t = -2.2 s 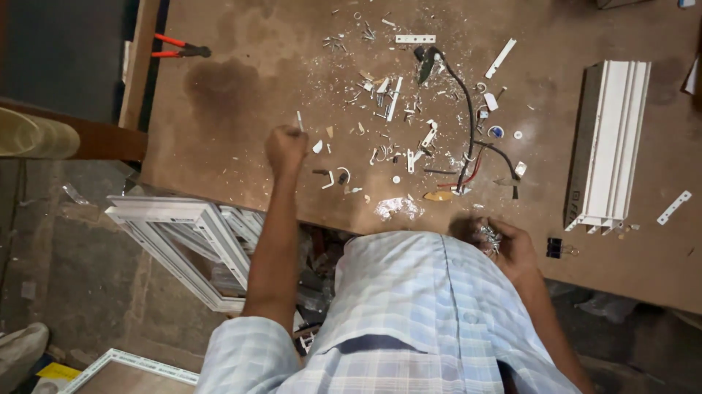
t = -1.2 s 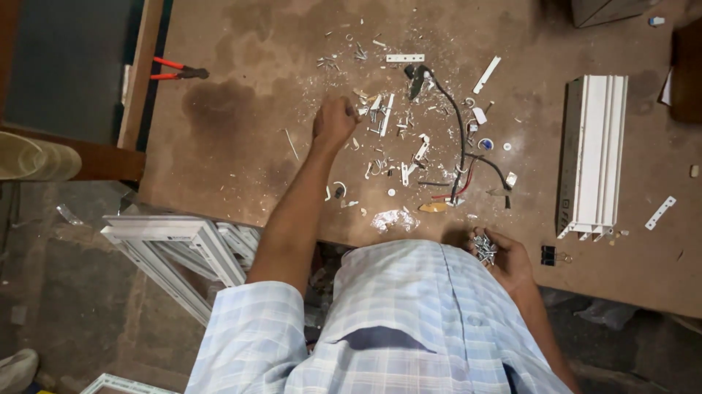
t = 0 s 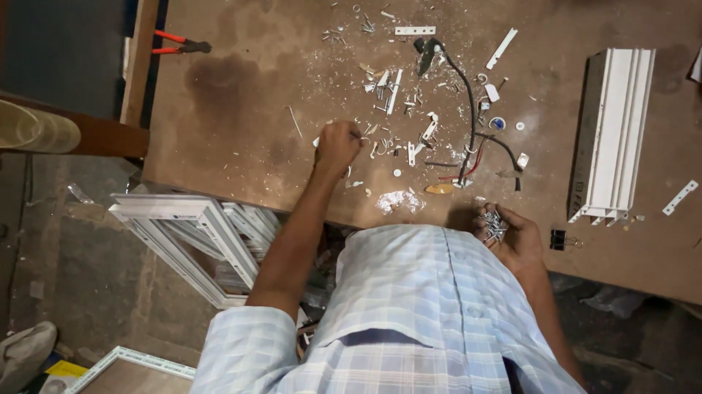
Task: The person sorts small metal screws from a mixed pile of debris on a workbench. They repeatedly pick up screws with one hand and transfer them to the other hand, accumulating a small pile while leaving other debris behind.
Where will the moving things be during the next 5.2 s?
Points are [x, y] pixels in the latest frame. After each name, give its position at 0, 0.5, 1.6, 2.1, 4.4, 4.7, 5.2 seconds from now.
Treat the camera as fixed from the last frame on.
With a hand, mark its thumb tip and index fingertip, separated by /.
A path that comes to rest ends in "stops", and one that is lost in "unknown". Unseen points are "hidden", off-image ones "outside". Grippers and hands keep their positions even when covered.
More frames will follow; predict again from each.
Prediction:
first bunch of small metal screws: [495, 224] [494, 224] [485, 221] [484, 217] outside outside hidden
left hand: [359, 142]/[357, 136] [365, 135]/[361, 130] [390, 151]/[386, 138] [479, 221]/[495, 207] [500, 140]/[478, 105] [521, 127]/[500, 92] [517, 122]/[489, 84]
right hand: [502, 207]/[491, 208] [501, 206]/[490, 208] [494, 204]/[482, 205] [488, 200]/[474, 198] outside outside outside

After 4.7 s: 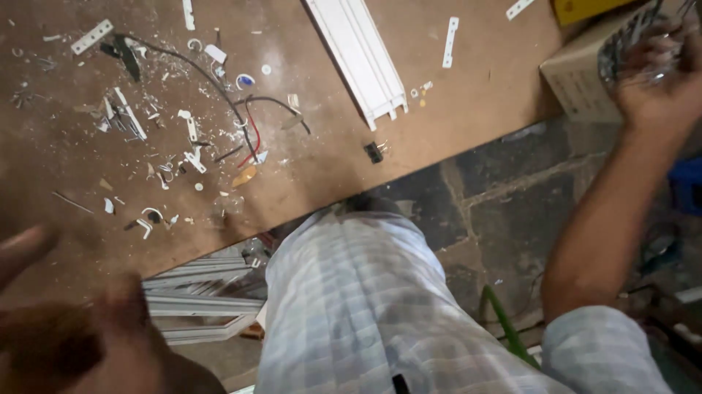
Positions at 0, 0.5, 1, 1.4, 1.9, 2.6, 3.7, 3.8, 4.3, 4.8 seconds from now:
small white bracket with holes: [192, 128] [192, 128] [192, 128] [192, 128] [192, 128] [192, 128] [294, 109] hidden hidden hidden
left hand: [116, 269]/[34, 278] [142, 227]/[57, 232] [131, 214]/[59, 211] [134, 261]/[90, 258] [157, 228]/[127, 220] [250, 153]/[227, 139] [216, 165]/[208, 155] [201, 172]/[190, 162] [192, 153]/[168, 138] [199, 136]/[193, 125]
right hand: [688, 32]/[680, 38] outside [642, 62]/[644, 59] [373, 65]/[372, 49] [284, 88]/[275, 78] [296, 102]/[296, 92] [276, 123]/[256, 109] [273, 128]/[252, 113] [262, 128]/[253, 118] [267, 125]/[265, 117]

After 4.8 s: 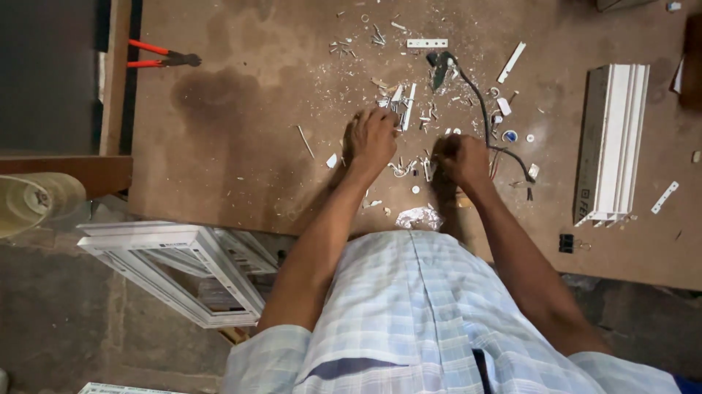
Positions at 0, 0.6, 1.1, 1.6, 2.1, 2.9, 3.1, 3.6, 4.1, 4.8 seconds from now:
left hand: [392, 132]/[396, 122] [399, 119]/[397, 118] [393, 121]/[393, 115] [395, 122]/[395, 117] [395, 122]/[393, 114] [382, 127]/[384, 115] [383, 130]/[384, 115] [386, 118]/[382, 109] [374, 111]/[380, 102] [375, 118]/[378, 111]
right hand: [438, 159]/[441, 152] [430, 151]/[441, 150] [421, 160]/[421, 153] [461, 154]/[452, 157] [420, 149]/[424, 130] [426, 154]/[414, 156] [447, 152]/[439, 154] [449, 156]/[438, 158] [447, 158]/[436, 161] [446, 160]/[435, 163]

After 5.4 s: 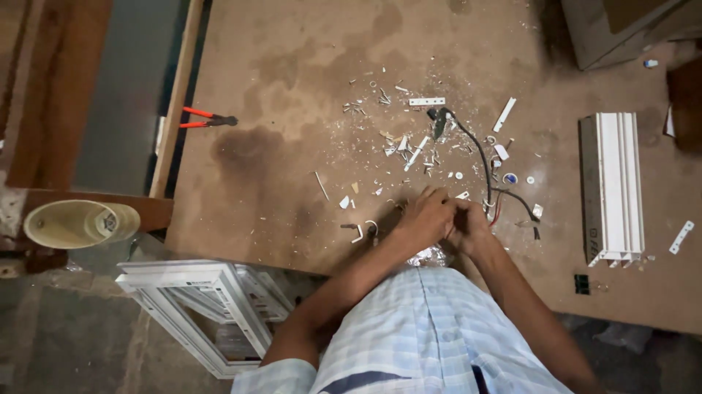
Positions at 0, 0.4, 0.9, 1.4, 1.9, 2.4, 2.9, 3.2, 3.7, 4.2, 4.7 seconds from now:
second bunch of small metal screws: [447, 220] [446, 222] [450, 225] [455, 232] [489, 250] [520, 263] [529, 262] [533, 271] [533, 267] [505, 254] [482, 249]
left hand: [446, 219]/[455, 207] [399, 160]/[398, 147] [394, 152]/[387, 140] [371, 157]/[374, 150] [337, 166]/[336, 154] [383, 154]/[365, 146] [368, 151]/[364, 146] [359, 150]/[361, 143] [366, 151]/[366, 147] [417, 191]/[418, 179] [494, 238]/[491, 217]
right hand: [453, 200]/[439, 201] [450, 204]/[435, 208] [454, 210]/[442, 213] [461, 214]/[448, 217] [496, 232]/[482, 235] [531, 246]/[516, 247] [540, 247]/[527, 248] [545, 257]/[531, 256] [547, 254]/[533, 251] [514, 236]/[499, 236] [485, 226]/[474, 225]

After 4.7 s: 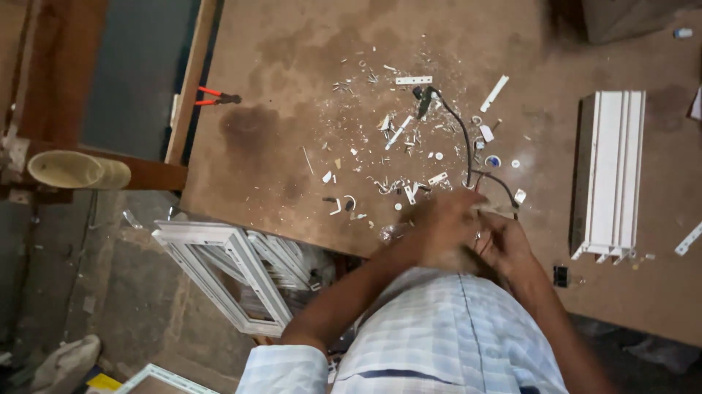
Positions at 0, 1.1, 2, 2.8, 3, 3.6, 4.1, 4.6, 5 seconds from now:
second bunch of small metal screws: [482, 236] [481, 229] [487, 226] [483, 225] [486, 228] [490, 227] [484, 224] [477, 221] [476, 222]
long narrow white plastic strip: [399, 131] [399, 131] [399, 131] [399, 131] [399, 131] [412, 131] [412, 135] [413, 150] [409, 155]
left hand: [483, 221]/[483, 201] [392, 164]/[393, 159] [400, 170]/[404, 163] [445, 165]/[443, 152] [399, 147]/[402, 122] [399, 148]/[395, 134] [393, 146]/[391, 138] [390, 153]/[387, 145] [389, 160]/[384, 160]

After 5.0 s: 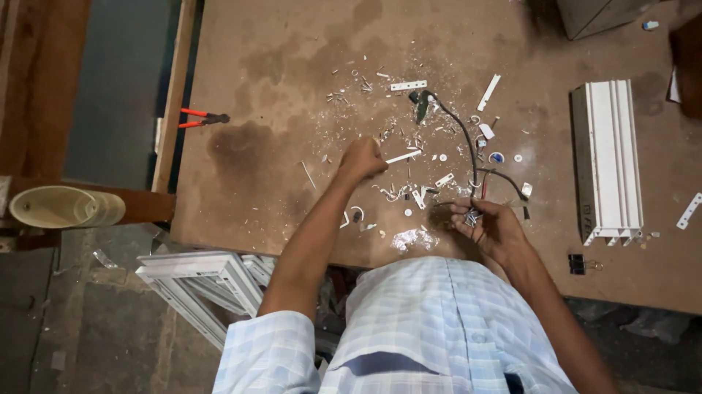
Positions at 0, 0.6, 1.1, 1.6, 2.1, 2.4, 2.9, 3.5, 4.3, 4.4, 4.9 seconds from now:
second bunch of small metal screws: [473, 218] [470, 218] [471, 218] [469, 220] [473, 219] [472, 219] [471, 220] [467, 229] [471, 227] [474, 225] [484, 242]
left hand: [382, 165]/[378, 165] [381, 164]/[377, 158] [379, 174]/[378, 172] [380, 170]/[381, 165] [379, 169]/[384, 165] [377, 170]/[379, 165] [375, 174]/[381, 168] [461, 237]/[475, 215] [395, 165]/[395, 160] [394, 167]/[392, 160] [400, 169]/[402, 165]
right hand: [477, 200]/[460, 202] [475, 200]/[458, 203] [475, 201]/[458, 203] [475, 203]/[458, 206] [479, 202]/[462, 204] [478, 203]/[462, 204] [478, 203]/[461, 205] [467, 205]/[453, 203] [474, 209]/[460, 212] [479, 210]/[466, 212] [488, 224]/[477, 228]

